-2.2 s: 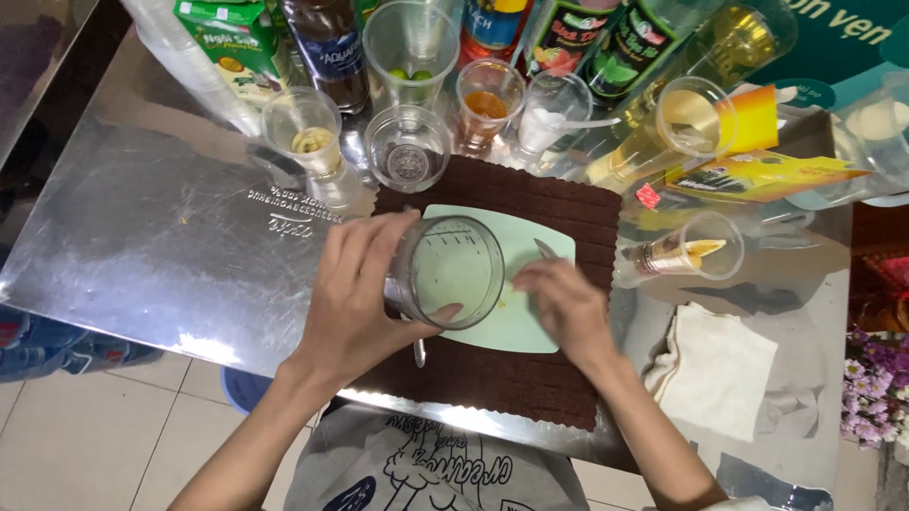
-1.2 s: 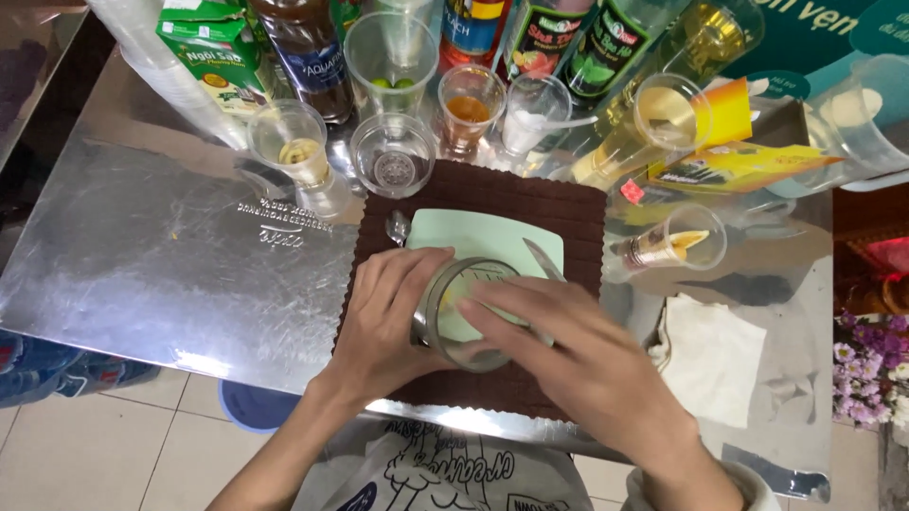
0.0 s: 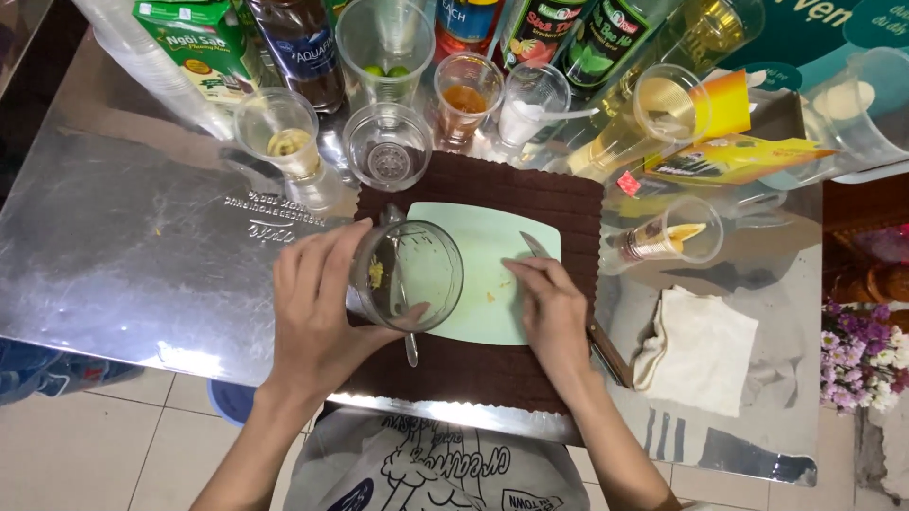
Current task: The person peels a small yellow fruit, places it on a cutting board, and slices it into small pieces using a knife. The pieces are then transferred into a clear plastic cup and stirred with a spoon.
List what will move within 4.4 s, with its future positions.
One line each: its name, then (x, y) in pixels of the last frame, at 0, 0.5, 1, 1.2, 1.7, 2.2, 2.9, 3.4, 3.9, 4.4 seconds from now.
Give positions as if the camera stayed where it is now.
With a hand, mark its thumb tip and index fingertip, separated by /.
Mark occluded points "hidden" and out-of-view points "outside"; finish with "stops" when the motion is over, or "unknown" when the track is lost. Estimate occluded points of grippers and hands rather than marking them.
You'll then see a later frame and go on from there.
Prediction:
clear measuring cup: (408, 275) (403, 282) (399, 284) (398, 285) (396, 285) (397, 284) (428, 282) (472, 289) (409, 272) (393, 274)
left hand: (425, 302)/(368, 228) (423, 309)/(365, 237) (419, 315)/(360, 241) (418, 316)/(359, 241) (418, 316)/(357, 240) (419, 316)/(360, 240) (436, 322)/(392, 236) (470, 314)/(446, 235) (422, 303)/(369, 225) (405, 306)/(352, 231)
right hand: (526, 292)/(505, 263) (525, 298)/(493, 270) (518, 303)/(479, 278) (518, 294)/(491, 272) (529, 287)/(496, 261) (500, 306)/(478, 296) (526, 303)/(497, 294) (512, 296)/(507, 295) (487, 300)/(490, 276) (494, 300)/(480, 278)

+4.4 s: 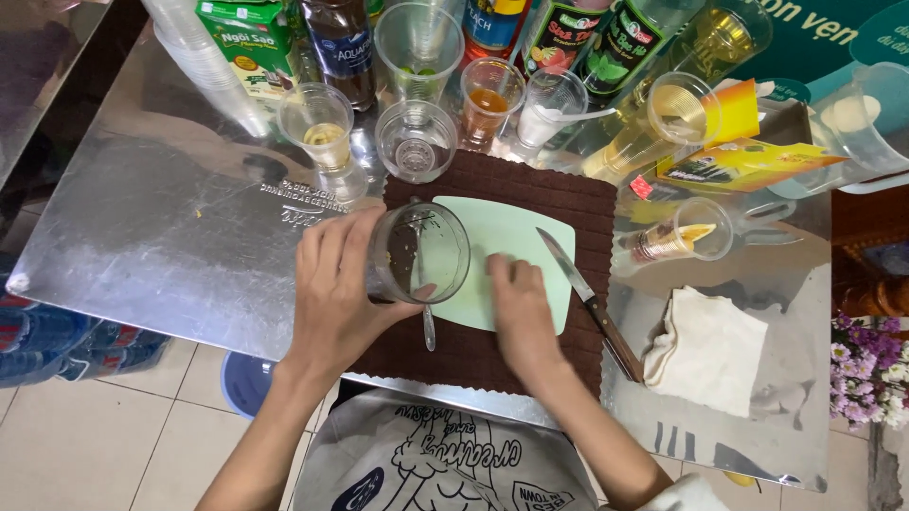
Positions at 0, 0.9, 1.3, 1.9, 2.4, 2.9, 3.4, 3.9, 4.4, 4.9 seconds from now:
clear measuring cup: (419, 253) (506, 255) (522, 212) (531, 190) (550, 157) (525, 208) (304, 253) (291, 269) (395, 263) (427, 268)
long metal spoon: (423, 284) (423, 284) (423, 284) (423, 284) (423, 284) (423, 284) (423, 284) (382, 246) (606, 247) (313, 192)
white plastic spoon: (581, 116) (581, 116) (581, 116) (604, 118) (674, 147) (615, 105) (569, 115) stops
chopped yellow pieces: (391, 258) hidden hidden hidden hidden (519, 223) (351, 249) (334, 270) (383, 243) (380, 240)
left hand: (428, 286)/(385, 209) (496, 300)/(485, 206) (523, 255)/(505, 164) (540, 237)/(510, 149) (562, 213)/(517, 127) (542, 260)/(508, 159) (359, 281)/(270, 227) (346, 298)/(262, 232) (419, 294)/(367, 214) (397, 313)/(418, 216)
right hand: (510, 290)/(497, 267) (519, 266)/(522, 247) (599, 141)/(632, 106) (615, 105)/(604, 111) (709, 150)/(695, 157) (640, 102)/(638, 100) (473, 321)/(450, 299) (452, 330)/(435, 331) (699, 303)/(647, 263) (490, 312)/(470, 309)

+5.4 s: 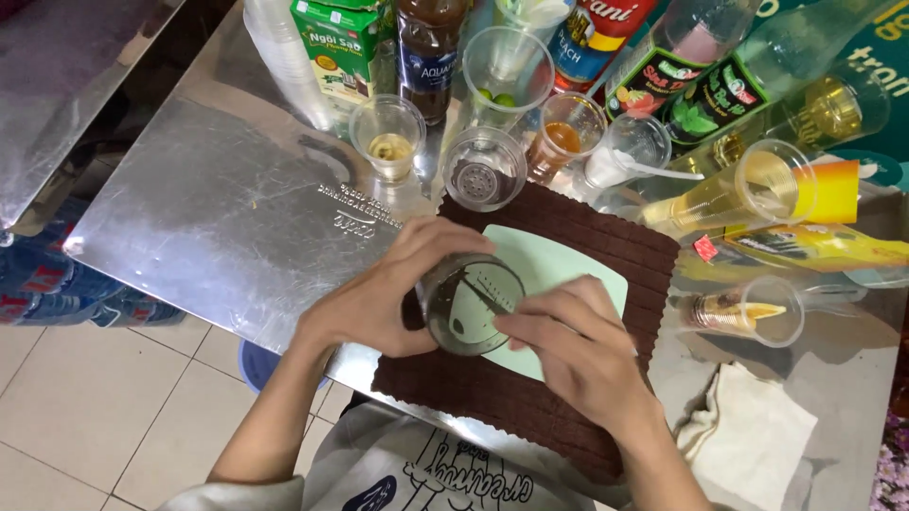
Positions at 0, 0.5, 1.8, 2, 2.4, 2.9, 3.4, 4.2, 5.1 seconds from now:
clear measuring cup: (470, 302) (449, 289) (440, 299) (446, 307) (447, 313) (474, 300) (452, 315) (458, 316) (464, 323)
long metal spoon: (491, 301) (475, 291) (485, 310) (467, 310) (468, 333) (475, 318) (463, 308) (464, 321) (482, 314)
left hand: (451, 332)/(487, 249) (477, 333)/(435, 225) (494, 341)/(398, 252) (487, 358)/(412, 260) (483, 369)/(432, 268) (509, 356)/(478, 248) (480, 369)/(456, 266) (470, 374)/(486, 277) (472, 379)/(486, 282)
right hand: (536, 319)/(502, 329) (490, 320)/(483, 315) (531, 332)/(496, 335) (519, 331)/(491, 334) (520, 368)/(499, 362) (525, 343)/(510, 330) (505, 340)/(476, 339) (469, 373)/(472, 364) (526, 343)/(494, 353)

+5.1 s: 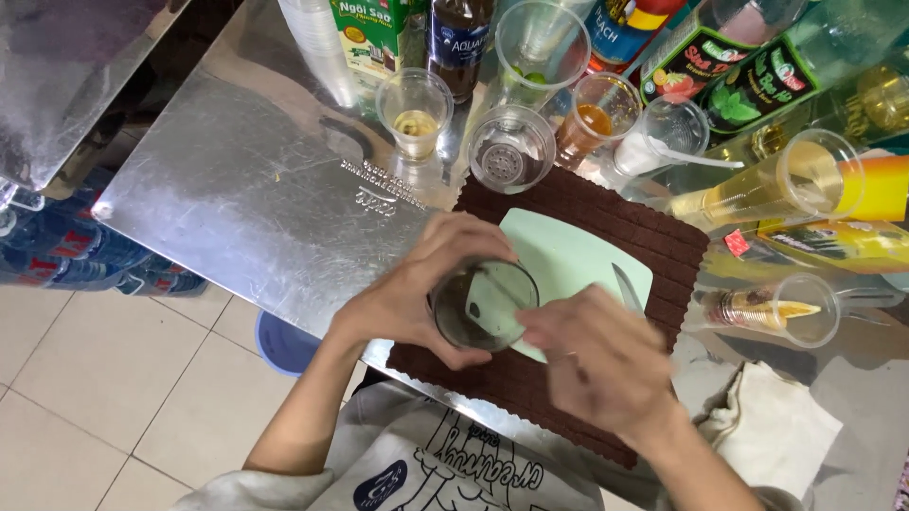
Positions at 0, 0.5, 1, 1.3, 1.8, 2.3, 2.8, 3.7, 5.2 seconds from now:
clear measuring cup: (484, 304) (478, 298) (469, 276) (471, 270) (480, 272) (487, 281) (494, 290) (494, 294) (506, 302)
long metal spoon: (506, 294) (504, 282) (500, 311) (499, 310) (512, 318) (523, 330) (493, 300) (513, 277) (517, 284)
wooden-handled knife: (628, 290) (628, 290) (628, 290) (652, 353) (616, 253) (616, 220) stops
chopped yellow pieces: (463, 269) (464, 269) (460, 261) (470, 259) (484, 259) (472, 258) (473, 262) (476, 266) hidden
left hand: (489, 362)/(510, 264) (489, 354)/(503, 255) (481, 333)/(487, 228) (481, 328)/(491, 221) (492, 330)/(498, 222) (499, 340)/(507, 236) (508, 344)/(514, 244) (506, 351)/(518, 248) (506, 358)/(539, 265)
right hand: (547, 328)/(515, 335) (542, 309)/(518, 322) (571, 341)/(595, 291) (656, 393)/(673, 377) (629, 293)/(645, 279) (522, 357)/(521, 303) (514, 325)/(503, 320) (536, 290)/(526, 296) (538, 314)/(526, 302)

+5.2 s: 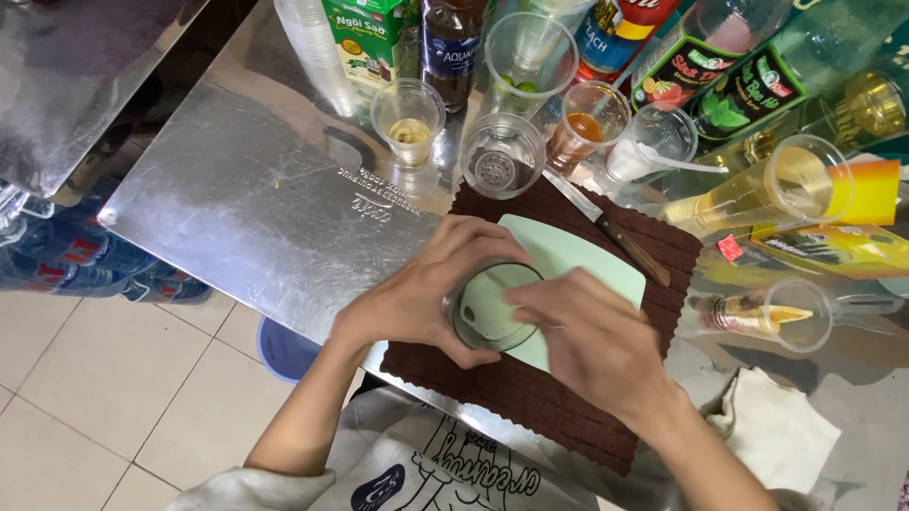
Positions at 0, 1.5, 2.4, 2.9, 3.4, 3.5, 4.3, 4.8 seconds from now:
clear measuring cup: (494, 304) (480, 291) (487, 275) (490, 266) (482, 270) (479, 278) (480, 298) (497, 298)
long metal spoon: (501, 285) (499, 277) (488, 287) (520, 268) (504, 282) (500, 285) (497, 278) (493, 291)
chopped yellow pieces: hidden hidden (469, 266) (464, 282) (453, 284) (451, 284) hidden hidden
left hand: (494, 359)/(525, 267) (487, 344)/(503, 247) (496, 329)/(507, 227) (499, 322)/(507, 215) (492, 332)/(501, 219) (491, 334)/(498, 225) (489, 352)/(498, 253) (491, 356)/(527, 262)
right hand: (522, 314)/(510, 303) (520, 290)/(510, 291) (502, 313)/(496, 294) (558, 309)/(535, 289) (525, 311)/(505, 302) (540, 305)/(519, 297) (526, 312)/(516, 312) (541, 346)/(527, 340)

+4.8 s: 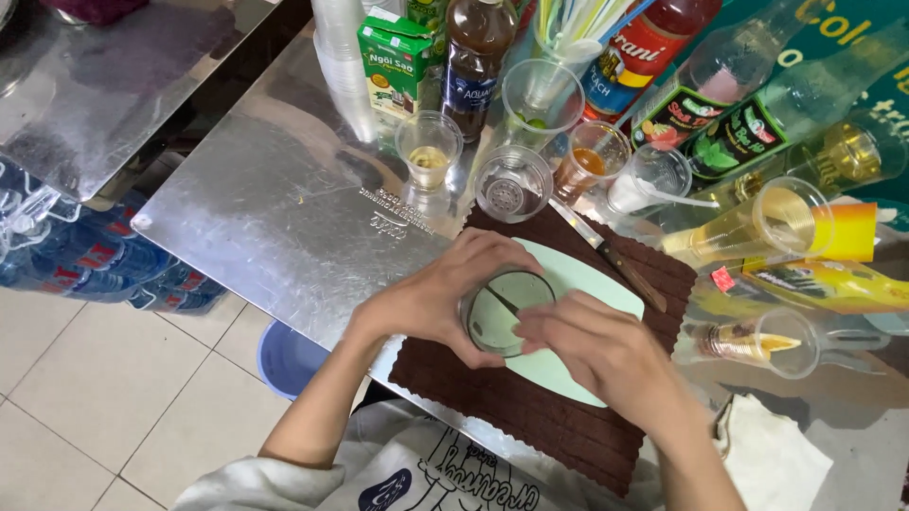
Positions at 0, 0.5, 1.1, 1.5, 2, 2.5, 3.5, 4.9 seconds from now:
clear measuring cup: (507, 311) (495, 307) (487, 298) (481, 304) (479, 296) (482, 296) (486, 300) (478, 299)
long metal spoon: (506, 302) (521, 298) (507, 295) (498, 291) (499, 284) (494, 288) (506, 290) (490, 289)
left hand: (499, 366)/(536, 279) (491, 364)/(523, 273) (500, 362)/(504, 249) (501, 359)/(498, 253) (500, 356)/(491, 247) (493, 345)/(495, 251) (497, 352)/(499, 255) (497, 358)/(498, 249)
right hand: (549, 353)/(536, 348) (567, 311)/(544, 318) (534, 297)/(520, 308) (522, 287)/(508, 300) (511, 294)/(501, 302) (512, 299)/(506, 302) (537, 310)/(524, 317) (515, 294)/(502, 305)

